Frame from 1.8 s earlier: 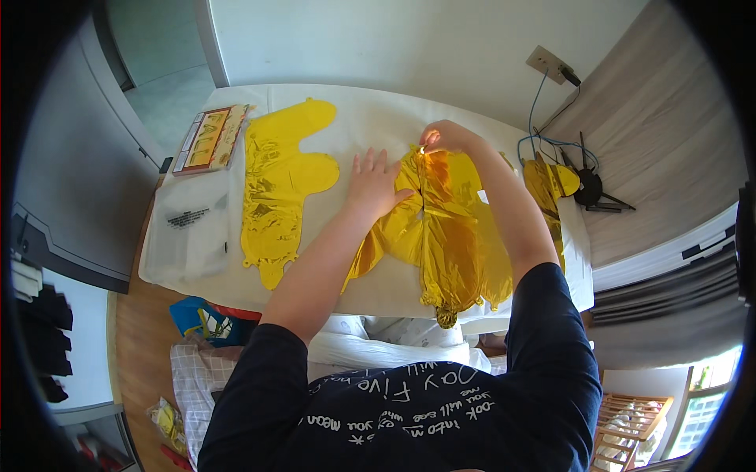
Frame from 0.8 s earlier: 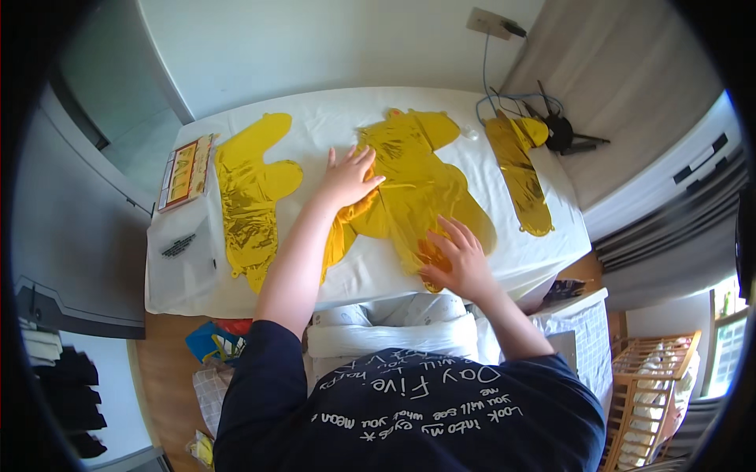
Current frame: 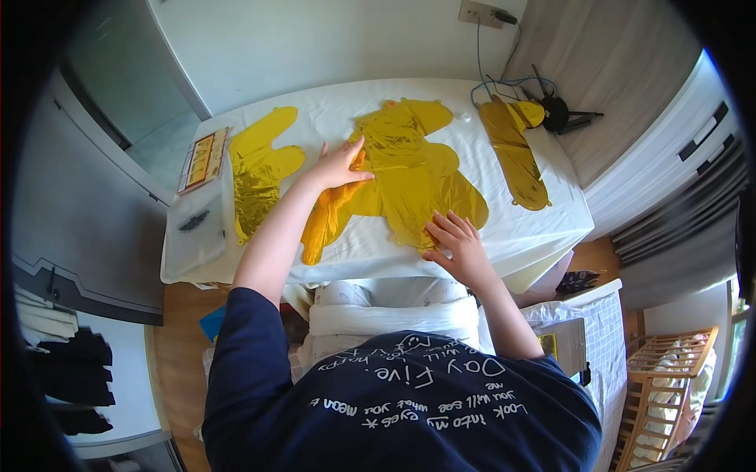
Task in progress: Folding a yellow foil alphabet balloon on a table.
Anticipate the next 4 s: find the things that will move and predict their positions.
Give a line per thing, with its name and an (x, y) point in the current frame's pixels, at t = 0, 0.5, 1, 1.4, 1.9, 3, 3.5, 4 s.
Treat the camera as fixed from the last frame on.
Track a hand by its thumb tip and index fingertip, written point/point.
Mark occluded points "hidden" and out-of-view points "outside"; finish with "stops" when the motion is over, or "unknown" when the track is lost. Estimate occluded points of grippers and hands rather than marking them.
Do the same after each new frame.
right hand: (427, 254)/(430, 225) (430, 160)/(434, 146) (430, 161)/(430, 147) (426, 164)/(431, 147) (382, 124)/(374, 112) (367, 132)/(365, 119) (367, 128)/(363, 117) (368, 134)/(365, 124)

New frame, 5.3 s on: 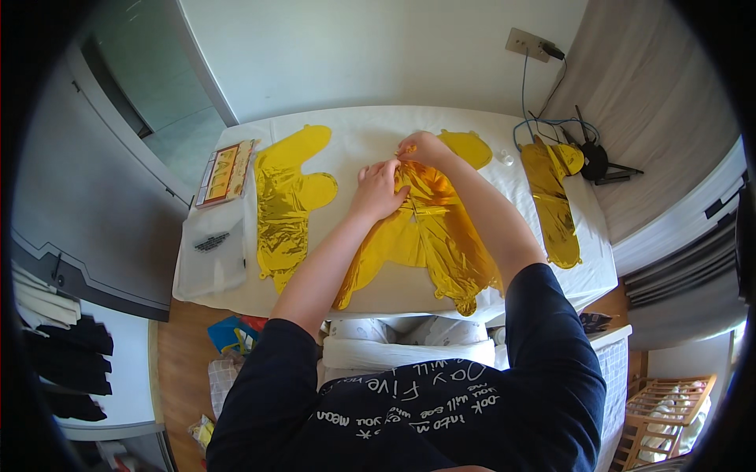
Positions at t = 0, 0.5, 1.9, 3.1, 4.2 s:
large yellow foil letter balloon: (423, 218) (425, 219) (434, 220) (441, 223) (439, 224)
left hand: (406, 187)/(397, 163) (410, 186)/(398, 162) (400, 235)/(397, 188) (426, 243)/(427, 206) (404, 210)/(396, 186)
right hand: (403, 158)/(402, 154) (409, 150)/(406, 141) (470, 292)/(480, 269) (501, 277)/(501, 265) (476, 291)/(479, 276)

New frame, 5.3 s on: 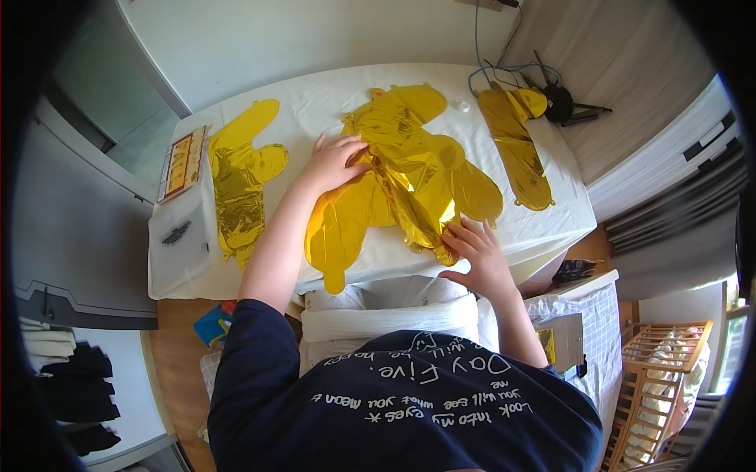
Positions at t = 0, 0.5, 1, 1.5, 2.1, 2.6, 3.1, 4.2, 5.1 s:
right hand: (447, 265)/(447, 238) (457, 249)/(451, 238) (442, 256)/(436, 243) (439, 271)/(439, 246) (448, 260)/(444, 243) (423, 109)/(426, 101) (405, 106)/(411, 90) (384, 98)/(386, 92) (401, 111)/(390, 103)

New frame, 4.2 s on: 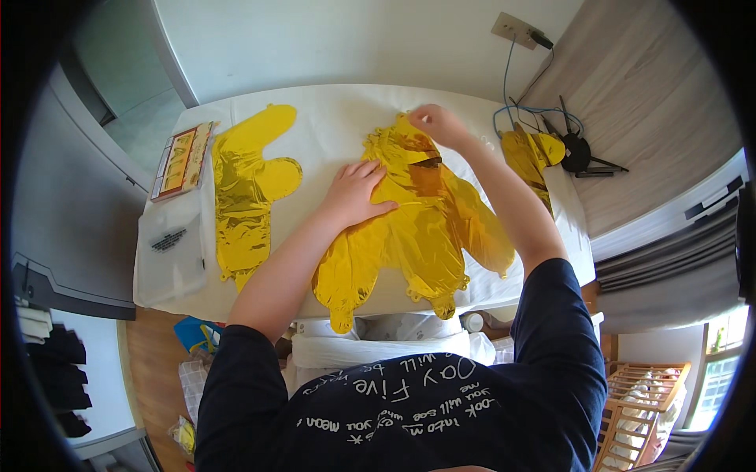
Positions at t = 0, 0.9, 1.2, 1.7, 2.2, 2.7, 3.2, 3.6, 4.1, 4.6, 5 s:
right hand: (410, 126)/(411, 119) (425, 142)/(414, 131) (425, 141)/(416, 133) (411, 145)/(404, 127) (417, 123)/(412, 114) (392, 148)/(393, 124) (430, 129)/(424, 120) (431, 167)/(425, 155) (431, 166)/(426, 154) (460, 162)/(459, 154) (485, 228)/(499, 227)

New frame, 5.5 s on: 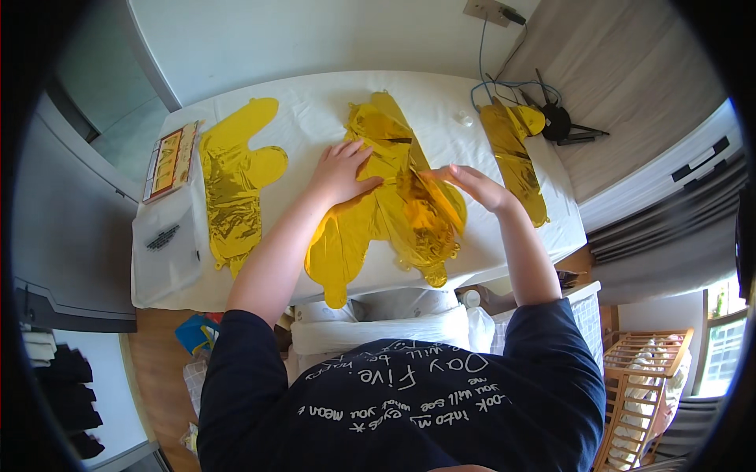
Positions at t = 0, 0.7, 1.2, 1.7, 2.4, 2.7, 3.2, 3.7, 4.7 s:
large yellow foil letter balloon: (387, 191) (383, 192) (381, 195) (384, 194) (380, 192) (381, 189) (374, 188) stops
left hand: (380, 181)/(367, 147) (380, 181)/(367, 147) (379, 181)/(368, 146) (385, 164)/(386, 146) (429, 242)/(446, 211) (429, 246)/(447, 212) (427, 246)/(444, 214) (432, 249)/(449, 215) (429, 257)/(448, 215)
right hand: (442, 170)/(427, 176) (411, 171)/(411, 146) (411, 171)/(411, 144) (406, 170)/(408, 143) (401, 169)/(402, 142) (403, 169)/(404, 141) (400, 128)/(400, 123) (383, 125)/(388, 106) (371, 122)/(385, 95)

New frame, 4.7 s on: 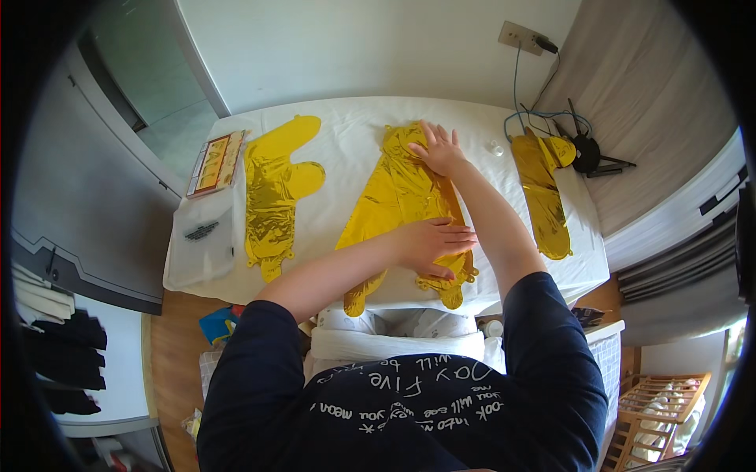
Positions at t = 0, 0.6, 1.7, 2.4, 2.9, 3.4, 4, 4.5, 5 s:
large yellow foil letter balloon: (403, 208) (405, 209) (405, 210) (406, 211) (401, 214) (430, 223) (435, 214) (434, 215) (426, 212)
left hand: (451, 280)/(474, 242) (454, 278)/(475, 241) (453, 282)/(480, 249) (470, 348)/(495, 305) (338, 291)/(353, 298) (378, 264)/(375, 263) (453, 267)/(436, 263) (455, 278)/(441, 263) (418, 221)/(415, 184)
right hand: (409, 146)/(424, 121) (427, 176)/(437, 149) (419, 183)/(434, 155) (417, 180)/(432, 151) (416, 178)/(431, 149) unknown

